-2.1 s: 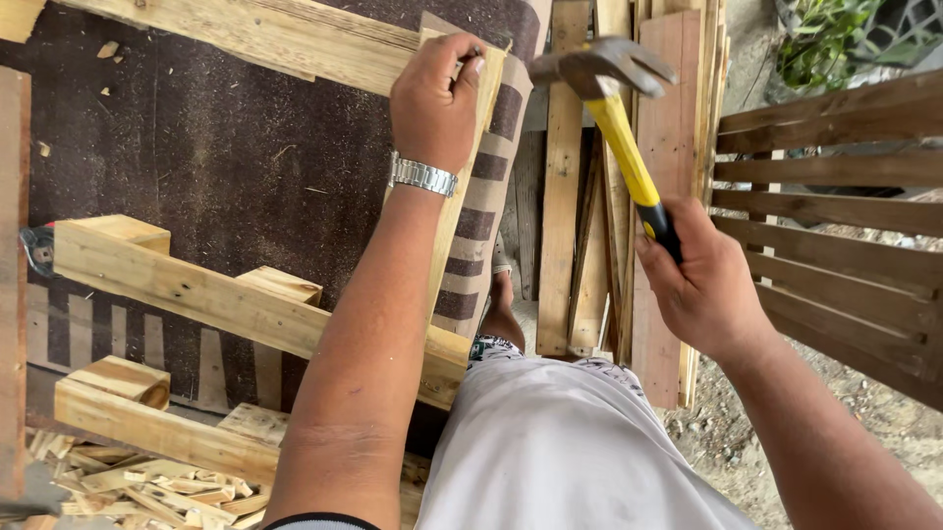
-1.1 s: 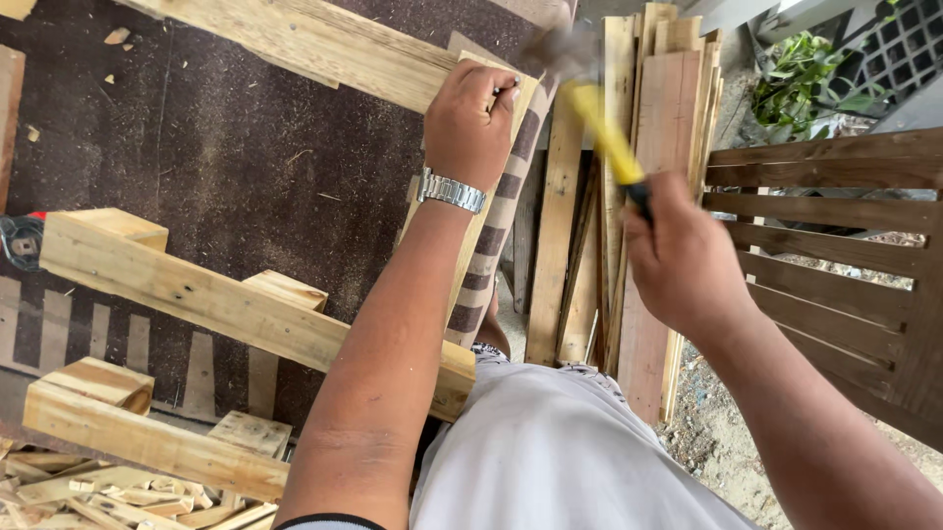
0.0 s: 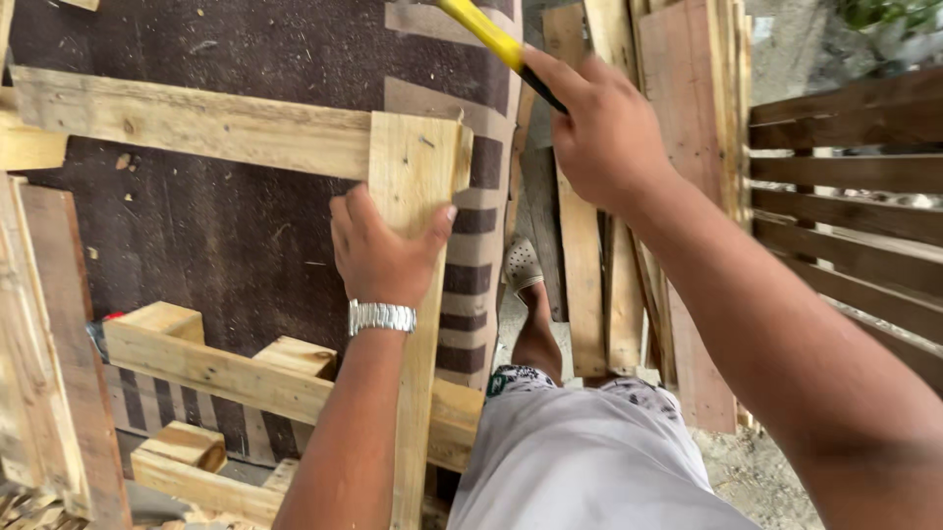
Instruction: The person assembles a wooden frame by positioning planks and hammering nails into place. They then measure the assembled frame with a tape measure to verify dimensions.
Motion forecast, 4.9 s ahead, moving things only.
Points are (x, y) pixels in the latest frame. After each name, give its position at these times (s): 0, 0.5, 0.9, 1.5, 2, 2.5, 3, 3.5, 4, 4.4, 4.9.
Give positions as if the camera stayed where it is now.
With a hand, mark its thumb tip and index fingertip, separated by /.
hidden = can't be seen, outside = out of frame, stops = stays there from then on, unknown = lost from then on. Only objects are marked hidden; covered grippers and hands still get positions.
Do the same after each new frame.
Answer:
claw hammer with yellow and black handle: (494, 37) outside outside outside outside (484, 16) (648, 34) (571, 118) (525, 168) (529, 175) (689, 379)
long pale wooden plank: (417, 353) (426, 363) (418, 306) (419, 305) (438, 385) (452, 364) (421, 355) (424, 347) (420, 350) (417, 324) (445, 281)
pale wooden runner with blocks and a grey end: (199, 124) (248, 82) (258, 98) (252, 102) (244, 125) (244, 125) (244, 125) (244, 125) (244, 125) (244, 125) hidden
left hand: (455, 210)/(370, 190) (450, 187)/(375, 156) (458, 194)/(375, 164) (457, 198)/(375, 178) (457, 212)/(369, 174) (456, 215)/(369, 186) (445, 219)/(362, 196) (447, 222)/(356, 192) (446, 216)/(357, 184) (446, 204)/(346, 175) (275, 488)/(232, 497)
right hand: (564, 116)/(531, 42) (456, 178)/(452, 83) (443, 175)/(439, 96) (443, 180)/(436, 101) (489, 95)/(447, 39) (546, 92)/(558, 67) (721, 143)/(699, 188) (643, 241)/(622, 223) (545, 231)/(571, 226) (586, 235)/(604, 233) (713, 425)/(724, 424)

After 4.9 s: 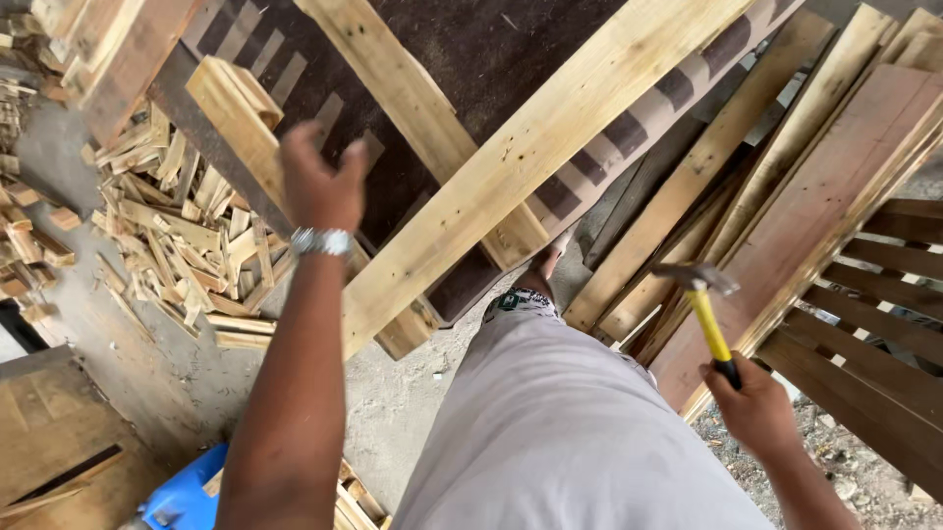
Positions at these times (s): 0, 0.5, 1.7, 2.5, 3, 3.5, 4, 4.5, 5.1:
claw hammer with yellow and black handle: (712, 327) (572, 329) (487, 359) (442, 254) (450, 255) (444, 263) (443, 261) (532, 247) (703, 35)
long pale wooden plank: (553, 130) (553, 130) (553, 130) (585, 144) (590, 152) (579, 154) (564, 152) (545, 152) (544, 138)
orange-tinted wooden runner with blocks: (287, 191) (304, 182) (254, 183) (272, 215) (272, 217) (249, 225) (248, 228) (256, 237) (270, 252)
left hand: (358, 147)/(316, 125) (308, 211)/(318, 203) (302, 246)/(303, 242) (323, 294)/(337, 284) (337, 305)/(353, 300) (335, 310)/(349, 311) (336, 315)/(350, 303) (322, 326)/(337, 320) (351, 339)/(351, 325)
right hand: (705, 369)/(708, 377) (577, 373)/(587, 365) (475, 399)/(494, 397) (405, 304)/(419, 301) (418, 308)/(432, 307) (409, 318)/(426, 316) (410, 317)/(421, 314) (489, 294)/(498, 304) (630, 86)/(656, 72)

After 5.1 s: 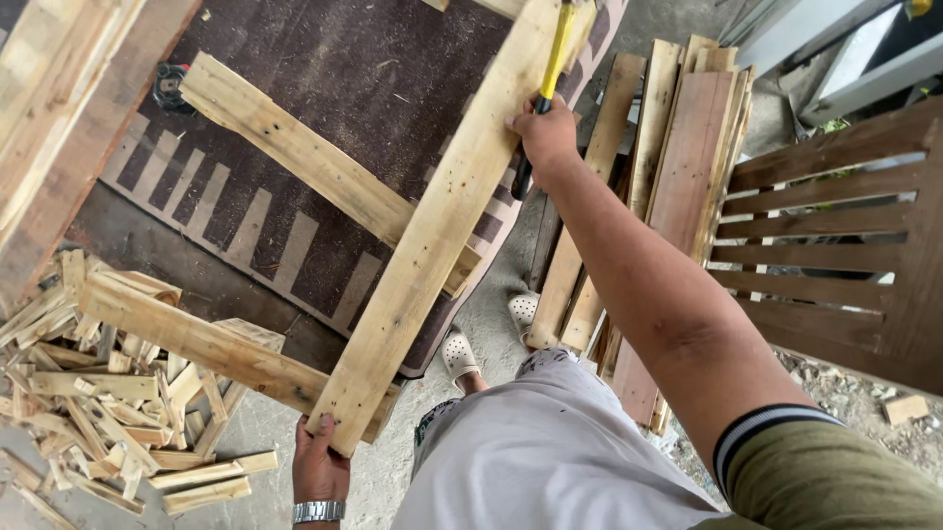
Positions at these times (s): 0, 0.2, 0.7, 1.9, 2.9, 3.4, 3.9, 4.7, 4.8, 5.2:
claw hammer with yellow and black handle: (551, 77) (553, 74) (549, 76) (336, 416) (347, 425) (347, 422) (348, 405) (353, 403) (353, 403) (349, 410)
long pale wooden plank: (460, 191) (457, 192) (459, 194) (380, 299) (384, 302) (385, 288) (376, 299) (380, 293) (381, 291) (373, 295)
orange-tinted wooden runner with blocks: (221, 350) (221, 349) (220, 350) (295, 342) (281, 349) (266, 347) (298, 340) stops
left hand: (325, 414)/(322, 403) (324, 416)/(318, 405) (328, 416)/(322, 403) (248, 356)/(256, 342) (245, 367)/(254, 361) (303, 449)/(301, 407) (334, 416)/(334, 393) (341, 414)/(334, 407) (340, 415)/(332, 406) (332, 418)/(324, 396)
right hand: (512, 120)/(527, 106) (513, 124)/(530, 109) (518, 117)/(531, 102) (363, 444)/(305, 388) (368, 436)/(311, 391) (367, 432)/(314, 388) (377, 425)/(313, 383) (376, 425)/(321, 377) (378, 423)/(321, 377) (373, 431)/(316, 383)

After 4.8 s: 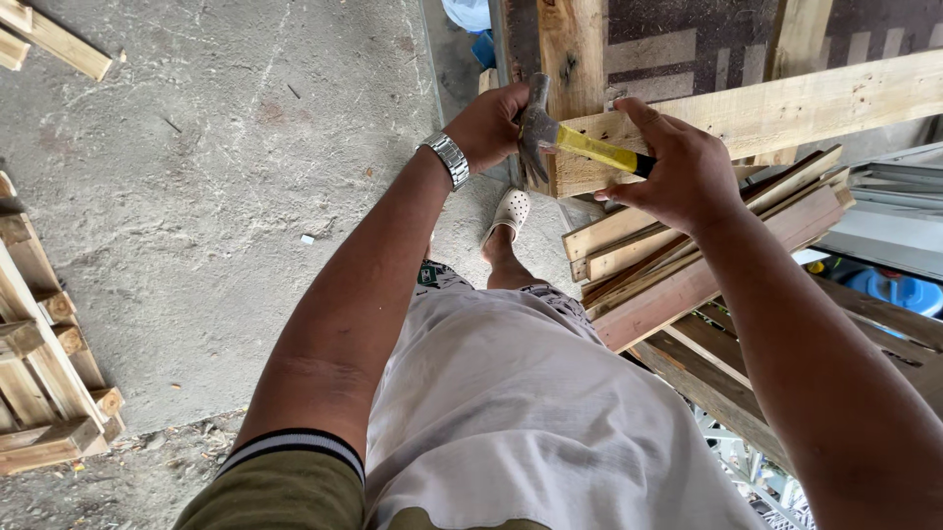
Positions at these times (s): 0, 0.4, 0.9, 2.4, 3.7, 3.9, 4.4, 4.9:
claw hammer with yellow and black handle: (613, 156) (611, 157) (607, 157) (608, 161) (638, 130) (654, 119) (661, 117) (675, 124)
long pale wooden plank: (822, 106) (825, 101) (822, 99) (802, 102) (837, 130) (827, 139) stops
orange-tinted wooden runner with blocks: (572, 29) (571, 24) (560, 24) (562, 39) (589, 96) stops
small bunch of dark nails: hidden hidden hidden hidden (456, 269) (499, 267) (540, 257) hidden
left hand: (553, 146)/(543, 128) (555, 142)/(554, 111) (550, 141)/(554, 98) (545, 98)/(552, 94) (452, 246)/(454, 231) (489, 251)/(496, 242) (541, 233)/(555, 218) (630, 173)/(631, 174)
right hand: (604, 196)/(624, 97) (598, 199)/(623, 97) (595, 197)/(619, 99) (598, 191)/(618, 98) (652, 161)/(646, 108) (666, 158)/(660, 115) (668, 151)/(660, 128) (677, 155)/(666, 132)

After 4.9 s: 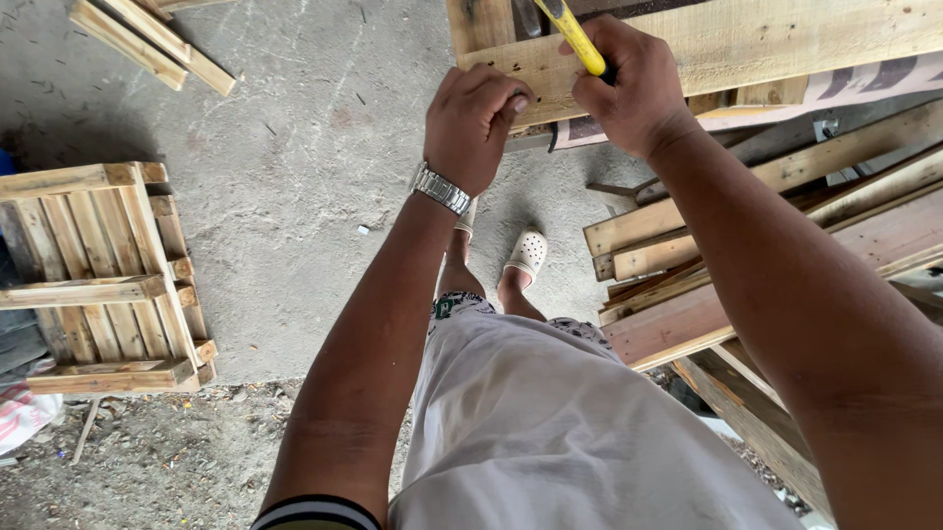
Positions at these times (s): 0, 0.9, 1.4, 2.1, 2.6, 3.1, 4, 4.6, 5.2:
claw hammer with yellow and black handle: (581, 41) (626, 105) (595, 148) (621, 145) (627, 148) (602, 158) (688, 130) (580, 158) (551, 174)
long pale wooden plank: (788, 37) (785, 10) stops
left hand: (521, 96)/(522, 98) (522, 97)/(518, 86) (528, 96)/(519, 91) (479, 75)/(492, 61) (481, 63)/(469, 27) (483, 63)/(464, 19) (482, 63)/(466, 14) (438, 88)/(436, 60) (397, 113)/(403, 107)
right hand: (590, 79)/(575, 53) (624, 152)/(620, 159) (610, 192)/(619, 198) (627, 194)/(643, 198) (634, 203)/(646, 210) (628, 208)/(634, 216) (641, 179)/(633, 195) (584, 212)/(594, 219) (536, 216)/(546, 236)

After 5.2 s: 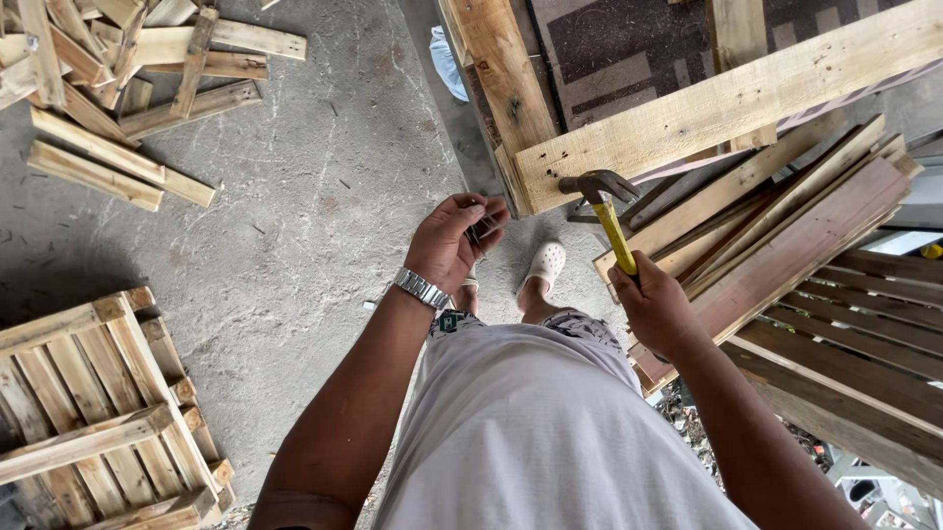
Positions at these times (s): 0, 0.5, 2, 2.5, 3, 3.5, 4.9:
claw hammer with yellow and black handle: (614, 236) (612, 238) (656, 221) (619, 223) (622, 178) (621, 179) (628, 226)
steel nail: hidden (503, 172) (532, 166) stops
small bunch of dark nails: (479, 230) (496, 206) hidden hidden hidden hidden hidden
left hand: (475, 212)/(478, 206) (498, 180)/(506, 167) (524, 170)/(533, 163) (510, 91)/(454, 80) (522, 73)/(507, 60) (523, 70)/(516, 59) (542, 223)/(491, 130)
right hand: (612, 273)/(620, 286) (608, 274)/(613, 285) (643, 246)/(638, 245) (619, 264)/(625, 264) (624, 227)/(629, 239) (625, 222)/(637, 233) (627, 268)/(633, 267)

